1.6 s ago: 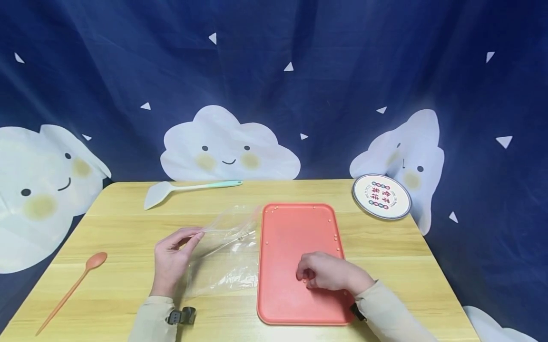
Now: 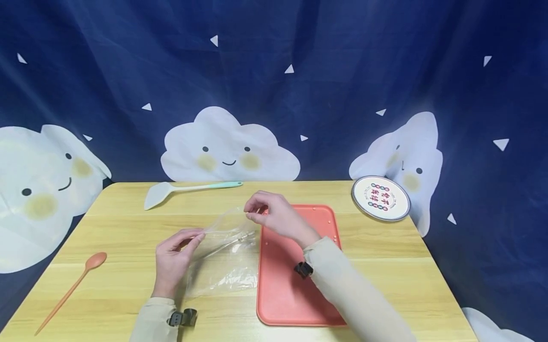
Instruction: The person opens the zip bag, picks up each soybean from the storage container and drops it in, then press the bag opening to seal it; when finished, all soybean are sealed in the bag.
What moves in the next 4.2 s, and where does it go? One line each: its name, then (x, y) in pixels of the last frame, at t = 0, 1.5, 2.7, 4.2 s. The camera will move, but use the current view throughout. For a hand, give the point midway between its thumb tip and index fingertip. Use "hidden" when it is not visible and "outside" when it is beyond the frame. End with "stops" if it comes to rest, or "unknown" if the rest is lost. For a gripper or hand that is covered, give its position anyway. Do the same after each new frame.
soybean: (266, 243) (266, 243) (266, 243) (257, 209)
right hand: (244, 215) (266, 222) (264, 245) (254, 210)

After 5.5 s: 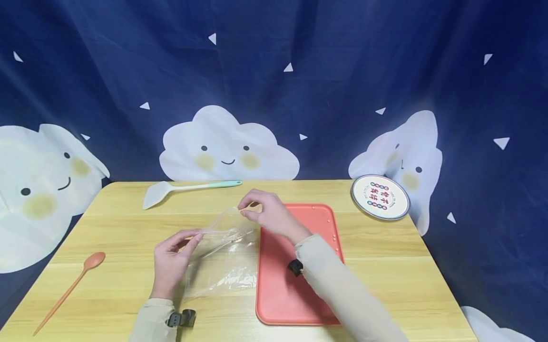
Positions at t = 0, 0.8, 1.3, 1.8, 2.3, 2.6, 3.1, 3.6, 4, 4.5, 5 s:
soybean: (328, 220) (328, 220) (328, 220) (328, 221) (328, 220) (326, 219) (309, 213) (281, 209) (251, 211) (231, 220) hidden
right hand: (238, 212) (302, 213) (325, 219) (328, 220) (327, 221) (324, 221) (308, 215) (278, 211) (249, 214) (229, 222) (239, 214)

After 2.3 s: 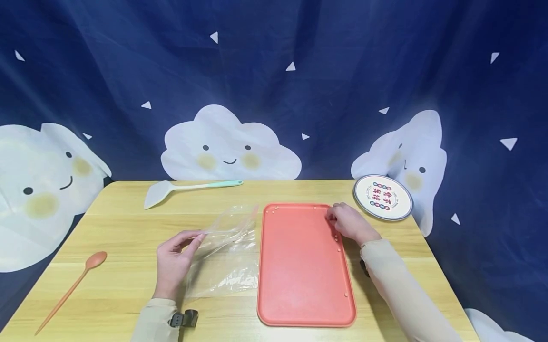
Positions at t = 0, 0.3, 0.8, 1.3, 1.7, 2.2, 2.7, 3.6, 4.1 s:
soybean: (330, 220) (328, 220) (311, 214) (283, 210) (253, 212) (233, 221) hidden hidden hidden
right hand: (329, 221) (326, 222) (310, 215) (280, 211) (251, 214) (231, 222) (240, 215) (312, 205) (314, 210)

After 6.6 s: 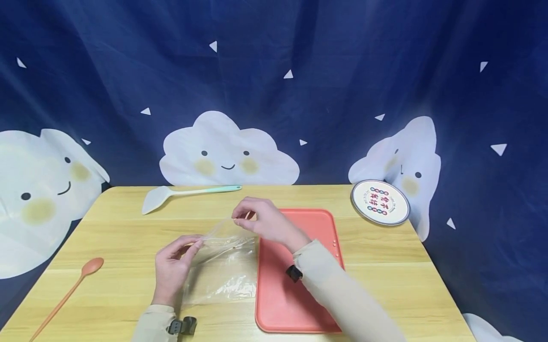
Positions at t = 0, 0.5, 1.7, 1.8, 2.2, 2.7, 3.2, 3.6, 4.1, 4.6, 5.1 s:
soybean: (334, 243) (334, 243) (334, 243) (334, 243) (332, 243) (331, 241) (318, 234) (299, 226) (261, 216) (232, 221) (234, 224)
right hand: (232, 222) (226, 228) (326, 234) (329, 238) (332, 246) (330, 246) (316, 235) (297, 227) (258, 218) (230, 222) (231, 225)

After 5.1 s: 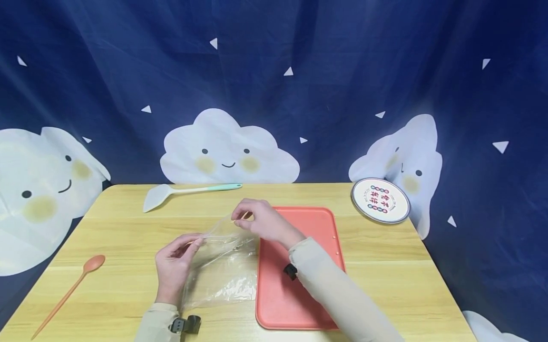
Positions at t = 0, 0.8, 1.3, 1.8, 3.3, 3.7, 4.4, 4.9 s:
soybean: (337, 253) (337, 253) (337, 253) (335, 251) (295, 213) (269, 210) (232, 223) hidden
right hand: (231, 222) (303, 232) (332, 253) (334, 254) (293, 216) (267, 212) (230, 225) (242, 219)

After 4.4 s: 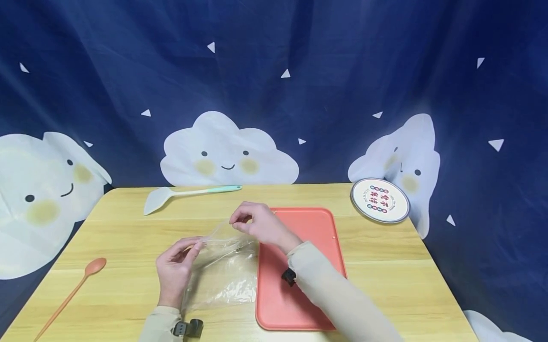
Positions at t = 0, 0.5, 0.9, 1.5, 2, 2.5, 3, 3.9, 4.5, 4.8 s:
soybean: hidden hidden hidden (274, 215) (271, 213) (273, 214) (276, 217) (253, 223) (233, 231) hidden
right hand: (229, 226) (241, 220) (265, 211) (269, 220) (269, 218) (269, 219) (274, 218) (249, 223) (230, 231) (235, 225)

